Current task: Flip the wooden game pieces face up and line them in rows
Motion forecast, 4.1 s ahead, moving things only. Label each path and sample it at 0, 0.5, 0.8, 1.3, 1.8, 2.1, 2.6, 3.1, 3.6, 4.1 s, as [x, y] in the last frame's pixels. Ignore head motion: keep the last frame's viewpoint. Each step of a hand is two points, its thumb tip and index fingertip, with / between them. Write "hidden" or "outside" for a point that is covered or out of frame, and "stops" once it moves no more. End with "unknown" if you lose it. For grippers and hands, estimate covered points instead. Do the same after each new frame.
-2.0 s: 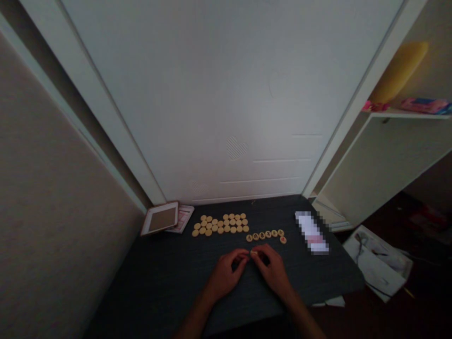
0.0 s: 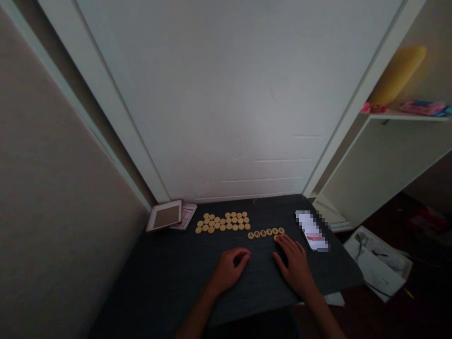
round wooden game piece: [228, 216] [229, 216] [229, 216] [230, 217] [250, 256] stops
left hand: [248, 256]/[252, 256] [225, 220]/[233, 215] [226, 215]/[230, 213] [233, 218]/[235, 213] [251, 258]/[252, 253] [249, 256]/[252, 253] [250, 256]/[253, 252] [251, 259]/[251, 254] stops
right hand: [276, 255]/[276, 240] [281, 255]/[279, 243] [283, 255]/[280, 244] [283, 256]/[278, 248] [254, 263]/[248, 256] [253, 258]/[250, 254] stops

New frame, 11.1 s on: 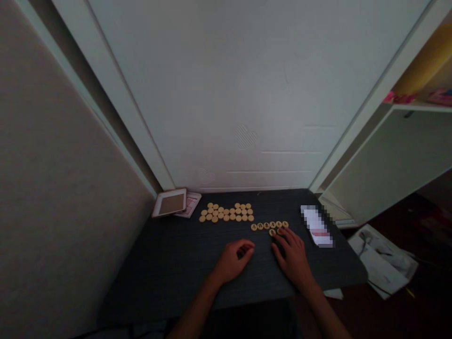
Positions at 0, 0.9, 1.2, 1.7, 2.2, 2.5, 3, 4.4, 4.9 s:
round wooden game piece: [215, 219] [215, 219] [215, 219] [217, 225] [231, 240] [241, 251] [237, 245] [243, 243] [242, 242]
left hand: [253, 250]/[256, 248] [253, 249]/[256, 247] [247, 244]/[252, 240] [227, 242]/[225, 228] [238, 257]/[245, 250] [242, 257]/[245, 251] [239, 250]/[240, 248] [242, 244]/[247, 241] [243, 242]/[245, 240]
right hand: [275, 246]/[274, 236] [279, 247]/[275, 239] [265, 254]/[259, 249] [260, 255]/[254, 254] [260, 254]/[255, 254] [258, 256]/[253, 254] [245, 255]/[236, 247] [246, 246]/[244, 242] [247, 246]/[243, 241]

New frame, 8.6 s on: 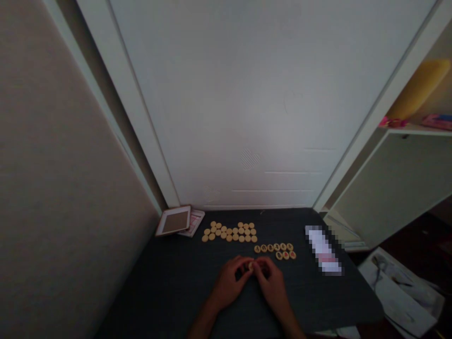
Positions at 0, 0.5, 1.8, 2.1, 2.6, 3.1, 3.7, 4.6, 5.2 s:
round wooden game piece: [252, 266] [253, 264] [252, 267] [252, 263] [252, 267] [251, 263] [254, 264] [270, 267] [270, 257]
right hand: [254, 264]/[253, 265] [253, 265]/[254, 265] [255, 264]/[255, 265] [255, 264]/[253, 264] [254, 267]/[252, 266] [255, 265]/[252, 264] [257, 264]/[255, 264] [272, 285]/[268, 271] [271, 281]/[268, 259]

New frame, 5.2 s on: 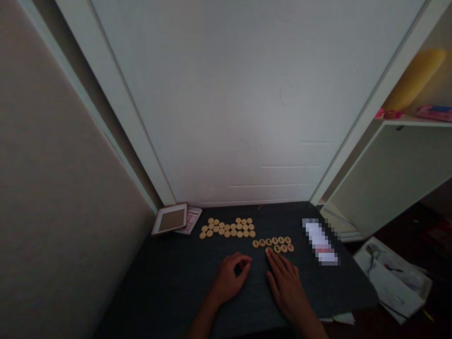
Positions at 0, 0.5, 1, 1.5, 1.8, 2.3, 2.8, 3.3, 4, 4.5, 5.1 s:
round wooden game piece: [234, 233] [234, 233] [234, 233] [234, 234] [240, 243] [253, 264] stops
left hand: [249, 265]/[253, 264] [249, 266]/[253, 264] [245, 260]/[250, 256] [236, 247]/[239, 234] [232, 254]/[236, 249] [253, 264]/[257, 261] [253, 264]/[255, 263] [254, 263]/[254, 262] [254, 265]/[254, 259] [255, 270]/[258, 264] [255, 268]/[257, 262]
right hand: [270, 275]/[267, 254] [270, 276]/[268, 255] [273, 275]/[269, 260] [274, 276]/[269, 268] [274, 276]/[268, 269] [257, 273]/[252, 263] [255, 271]/[250, 266] [255, 271]/[251, 259] [256, 267]/[253, 258] [255, 266]/[257, 266] [257, 265]/[255, 266]

